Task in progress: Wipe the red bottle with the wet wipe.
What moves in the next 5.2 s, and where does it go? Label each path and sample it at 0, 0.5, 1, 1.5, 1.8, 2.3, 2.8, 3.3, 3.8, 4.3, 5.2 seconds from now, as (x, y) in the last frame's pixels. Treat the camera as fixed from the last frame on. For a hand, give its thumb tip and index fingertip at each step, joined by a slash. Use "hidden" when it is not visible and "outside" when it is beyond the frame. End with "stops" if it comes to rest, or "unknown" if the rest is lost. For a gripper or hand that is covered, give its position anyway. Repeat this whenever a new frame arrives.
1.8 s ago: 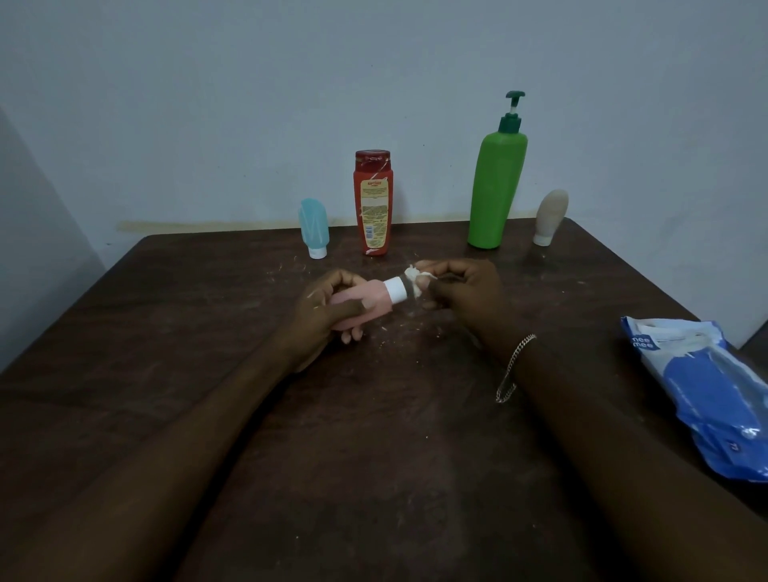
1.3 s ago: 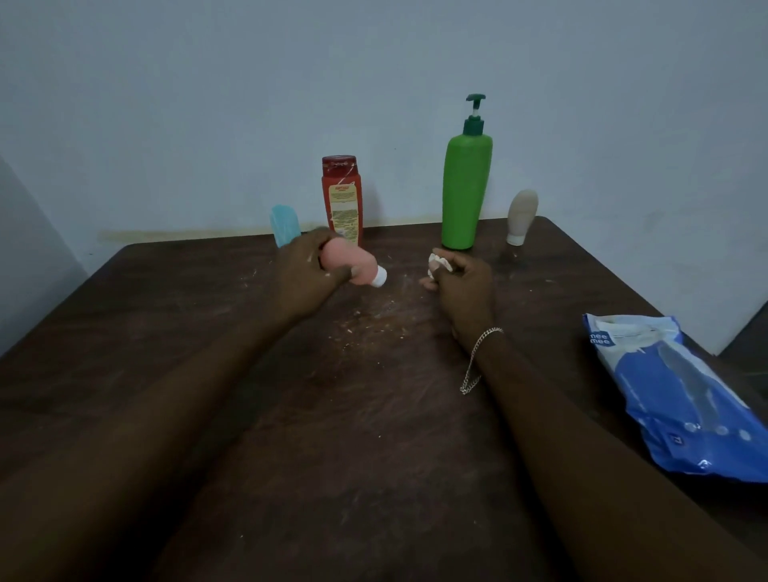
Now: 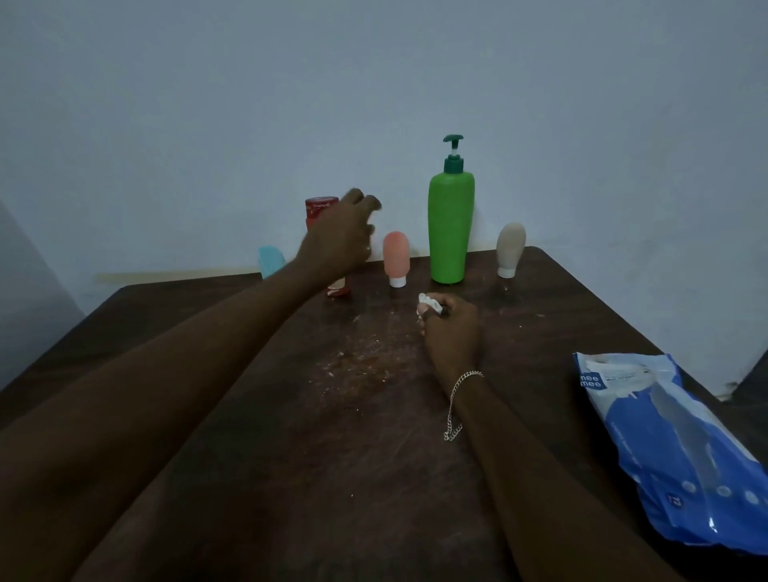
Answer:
red shampoo bottle: (329, 246) (324, 248) (323, 322) (329, 340) (327, 342) (327, 341) (327, 342) (334, 342) (338, 344) stops
crumpled white wet wipe: (428, 304) (424, 304) (409, 309) (391, 318) (372, 335) (383, 334) (323, 353) (286, 356) (306, 356) (293, 347) (328, 355)
left hand: (367, 228)/(375, 201) (314, 223)/(330, 201) (282, 315)/(269, 294) (295, 371)/(281, 331) (293, 368)/(280, 328) (294, 367)/(283, 329) (293, 366)/(283, 331) (293, 376)/(283, 337) (296, 378)/(286, 333) stops
right hand: (418, 303)/(417, 298) (415, 304)/(414, 299) (403, 313)/(405, 298) (394, 318)/(388, 309) (373, 339)/(372, 321) (381, 333)/(381, 313) (320, 342)/(319, 327) (288, 367)/(288, 342) (309, 359)/(303, 339) (299, 351)/(294, 331) (327, 366)/(319, 337)

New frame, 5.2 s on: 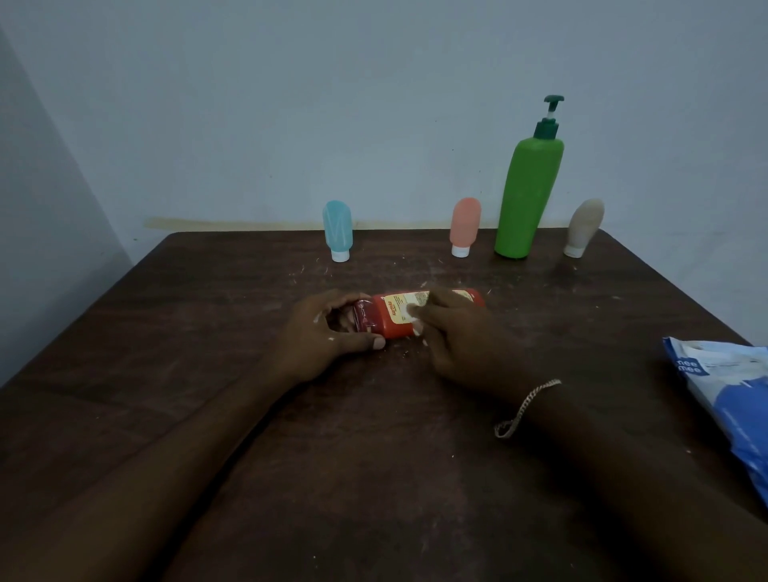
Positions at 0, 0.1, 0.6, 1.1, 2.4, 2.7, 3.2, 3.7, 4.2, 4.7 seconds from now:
crumpled white wet wipe: (415, 316) (420, 303) (403, 301) (430, 313) (457, 293) (447, 290) (466, 292) (438, 290) (388, 301) (379, 317)
right hand: (415, 327)/(404, 297) (417, 313)/(411, 287) (409, 314)/(403, 287) (431, 316)/(423, 295) (467, 293)/(459, 275) (451, 295)/(445, 279) (469, 293)/(464, 277) (441, 288)/(436, 276) (395, 326)/(383, 288) (396, 343)/(381, 313)

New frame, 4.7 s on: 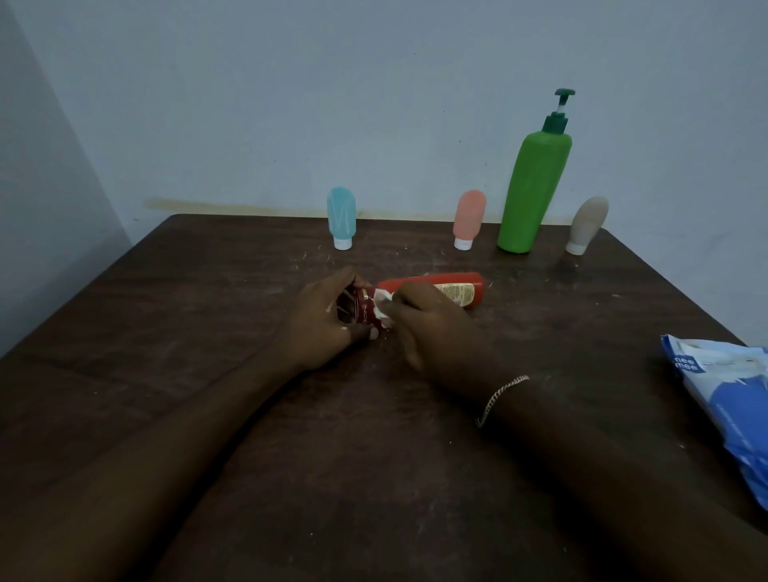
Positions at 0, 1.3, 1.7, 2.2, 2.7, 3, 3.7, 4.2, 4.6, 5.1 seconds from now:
crumpled white wet wipe: (382, 305) (390, 304) (470, 288) (468, 295) (466, 292) (457, 293) (465, 292) (459, 280) (436, 280) (445, 293)
left hand: (380, 332)/(370, 293) (370, 320)/(363, 296) (380, 313)/(366, 287) (393, 321)/(371, 269) (391, 328)/(372, 272) (391, 328)/(376, 269) stops
right hand: (398, 332)/(383, 301) (409, 319)/(393, 293) (472, 286)/(467, 288) (471, 295)/(466, 284) (474, 289)/(465, 277) (466, 290)/(456, 275) (472, 290)/(464, 271) (468, 275)/(459, 256) (443, 287)/(439, 276) (454, 293)/(445, 286)

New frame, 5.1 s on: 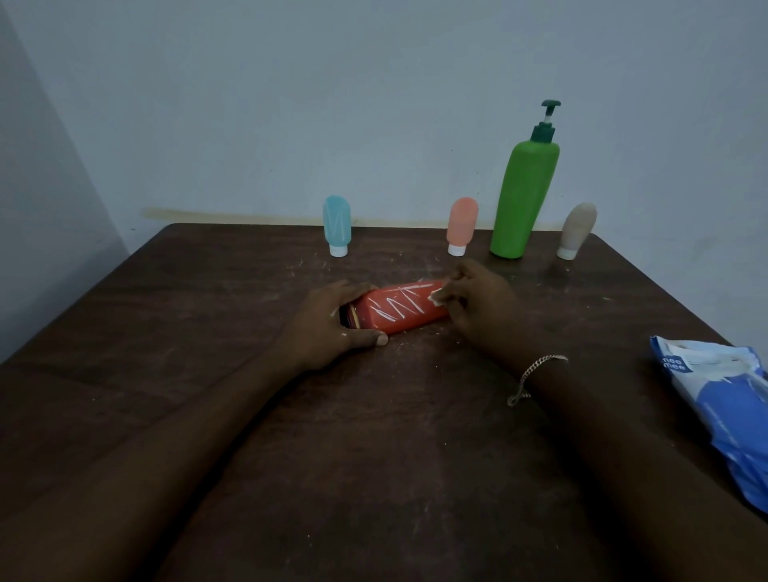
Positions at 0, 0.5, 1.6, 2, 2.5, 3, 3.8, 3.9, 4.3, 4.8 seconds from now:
crumpled white wet wipe: (437, 298) (426, 300) (387, 309) (377, 333) (394, 319) (379, 299) (363, 305) (376, 322) (387, 317) (435, 296)
left hand: (387, 336)/(373, 275) (386, 335)/(372, 277) (381, 337)/(370, 279) (382, 337)/(370, 281) (384, 337)/(371, 281) (384, 337)/(372, 288) (381, 336)/(372, 308) (381, 335)/(370, 307) (389, 330)/(376, 303) (388, 328)/(375, 296)
right hand: (445, 298)/(436, 291) (424, 297)/(425, 286) (392, 313)/(383, 304) (384, 330)/(376, 320) (398, 315)/(395, 314) (386, 291)/(382, 281) (375, 306)/(366, 298) (387, 322)/(385, 319) (394, 318)/(391, 312) (446, 293)/(443, 289)

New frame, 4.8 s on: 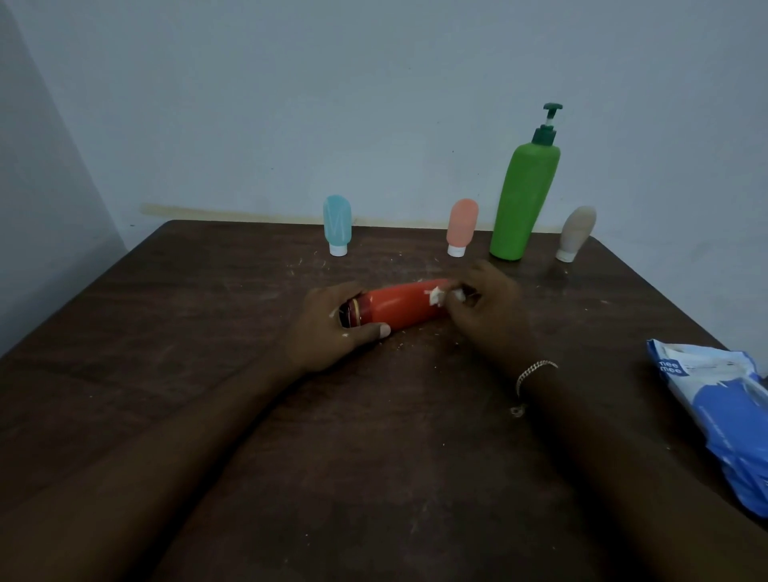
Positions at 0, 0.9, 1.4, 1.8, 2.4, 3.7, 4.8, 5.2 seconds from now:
red shampoo bottle: (403, 305) (407, 311) (410, 313) (411, 309) (404, 301) (381, 280) (358, 311) (361, 311)
crumpled white wet wipe: (438, 296) (412, 295) (460, 291) (445, 292) (442, 286) (444, 287) (404, 288) (398, 296)
left hand: (391, 328)/(378, 296) (384, 336)/(376, 309) (380, 335)/(377, 311) (379, 331)/(375, 307) (390, 326)/(371, 296) (353, 280)/(342, 252) (382, 343)/(379, 272) (384, 342)/(382, 271)
right hand: (449, 294)/(446, 290) (418, 290)/(410, 282) (465, 287)/(458, 279) (449, 290)/(442, 282) (450, 283)/(445, 276) (441, 287)/(437, 282) (412, 283)/(409, 283) (403, 295)/(400, 291)

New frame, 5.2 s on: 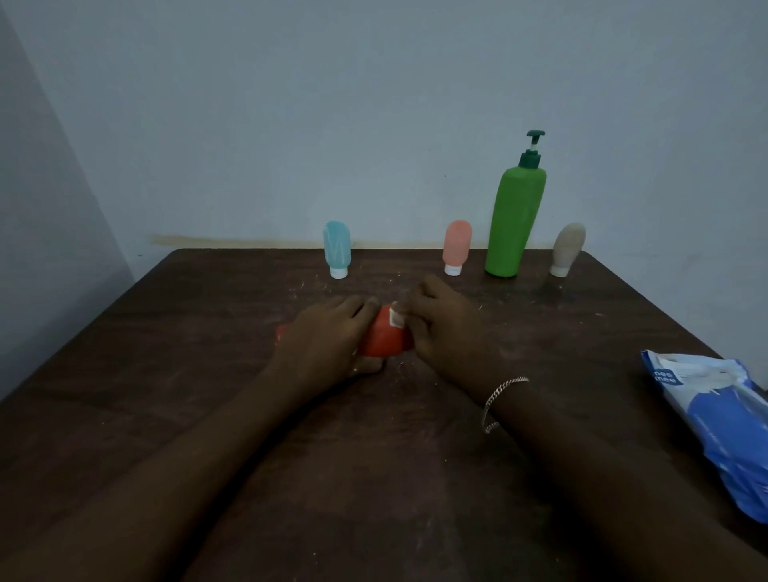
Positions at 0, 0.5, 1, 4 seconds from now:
red shampoo bottle: (361, 332) (364, 333) (384, 329) (343, 319)
crumpled white wet wipe: (396, 317) (408, 312) (424, 290) (410, 287)
left hand: (384, 363)/(380, 293) (383, 366)/(386, 300) (406, 366)/(402, 289) (365, 351)/(364, 288)
right hand: (401, 317)/(398, 312) (412, 307)/(414, 311) (436, 306)/(409, 293) (419, 285)/(416, 263)

